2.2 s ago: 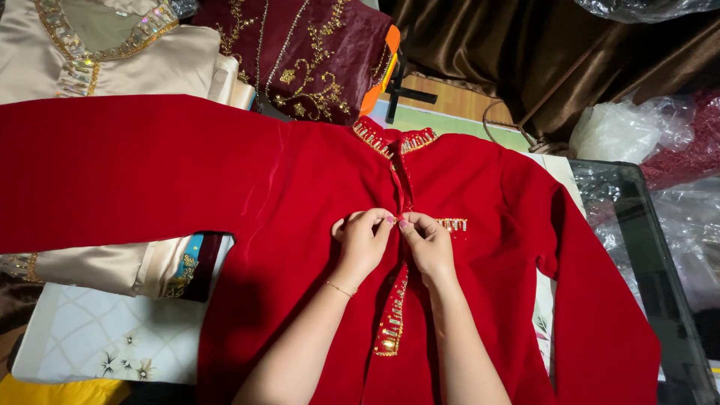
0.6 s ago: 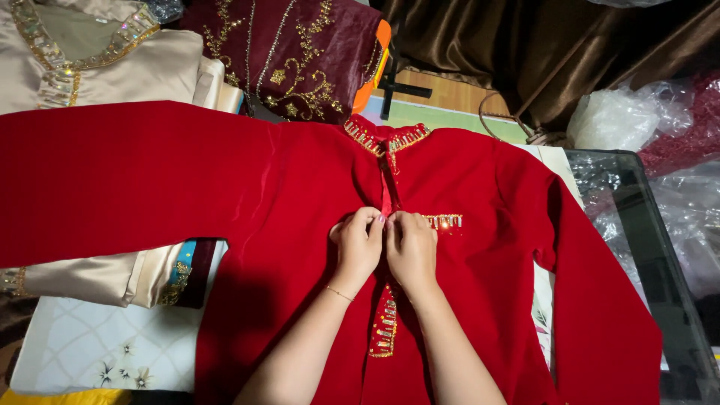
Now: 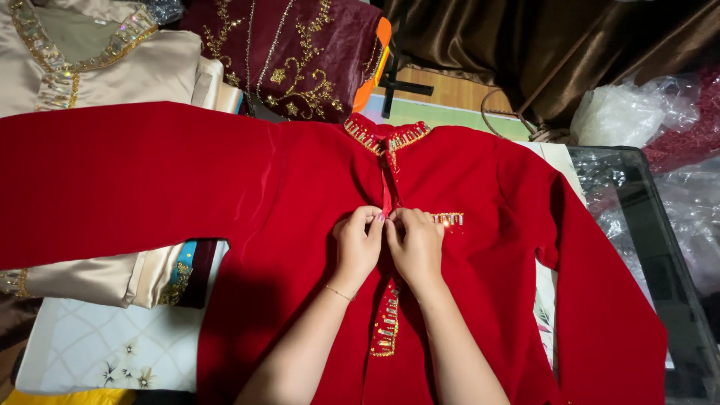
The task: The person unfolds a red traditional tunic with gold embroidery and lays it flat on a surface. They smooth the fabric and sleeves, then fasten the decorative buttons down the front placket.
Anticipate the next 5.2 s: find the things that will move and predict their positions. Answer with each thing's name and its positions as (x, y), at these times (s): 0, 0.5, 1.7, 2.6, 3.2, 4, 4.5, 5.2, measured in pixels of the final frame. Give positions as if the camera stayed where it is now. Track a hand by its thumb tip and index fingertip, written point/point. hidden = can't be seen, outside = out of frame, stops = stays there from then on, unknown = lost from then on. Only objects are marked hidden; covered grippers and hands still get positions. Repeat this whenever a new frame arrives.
red tunic with gold embroidery: (385, 275) (385, 274) (388, 274) (388, 273) (388, 275) (389, 266) (398, 263) (399, 275)
left hand: (384, 217)/(381, 215) (384, 217)/(382, 213) (387, 220)/(387, 215) (389, 218)/(378, 202) (386, 220)/(376, 206) (386, 219)/(380, 202) (387, 252)/(392, 240) (390, 276)/(392, 274)
right hand: (387, 224)/(391, 221) (389, 222)/(392, 222) (394, 221)/(394, 221) (397, 217)/(393, 220) (397, 218)/(396, 217) (405, 276)/(399, 233) (410, 270)/(409, 260) (410, 277)/(408, 274)

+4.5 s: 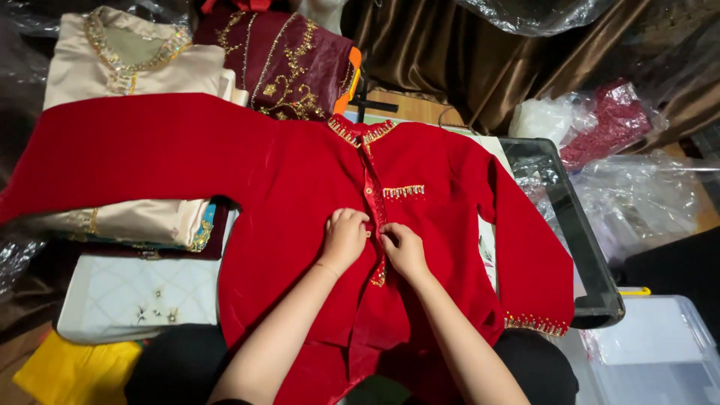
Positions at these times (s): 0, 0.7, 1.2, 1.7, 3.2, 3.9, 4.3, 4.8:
left hand: (362, 226)/(366, 217) (365, 244)/(367, 243) (367, 242)/(369, 239) (365, 243)/(366, 240) (368, 245)/(362, 227) (366, 261)/(367, 258) (362, 275)/(360, 276) (363, 277)/(358, 281)
right hand: (381, 238)/(380, 230) (381, 241)/(379, 239) (376, 245)/(374, 241) (372, 242)/(371, 240) (375, 238)/(372, 239) (370, 269)/(378, 238) (367, 229)/(375, 202) (348, 193)/(364, 174)

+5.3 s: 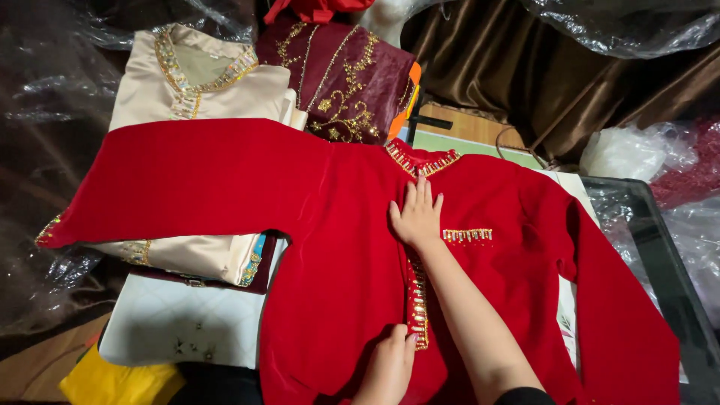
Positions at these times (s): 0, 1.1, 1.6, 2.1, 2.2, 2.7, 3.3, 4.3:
red tunic with gold embroidery: (414, 281) (412, 279) (416, 282) (413, 281) (416, 286) (414, 274) (421, 269) (428, 262)
left hand: (414, 341)/(407, 341) outside outside outside outside (542, 352)/(551, 329) (555, 321)/(548, 286) (572, 233)/(566, 226)
right hand: (394, 203)/(416, 183) (384, 306)/(412, 274) (392, 339)/(416, 306) (502, 371)/(502, 339) (528, 374)/(525, 346) (528, 385)/(565, 371) outside outside

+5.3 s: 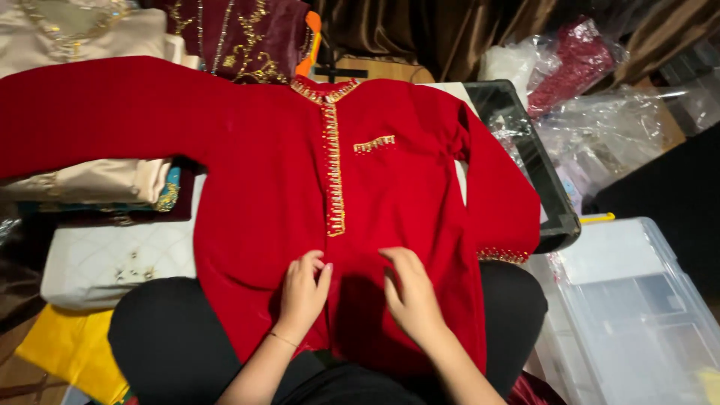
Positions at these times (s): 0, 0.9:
left hand: (332, 270)/(321, 257) (335, 289)/(324, 301)
right hand: (391, 282)/(384, 254) (405, 188)/(417, 170)

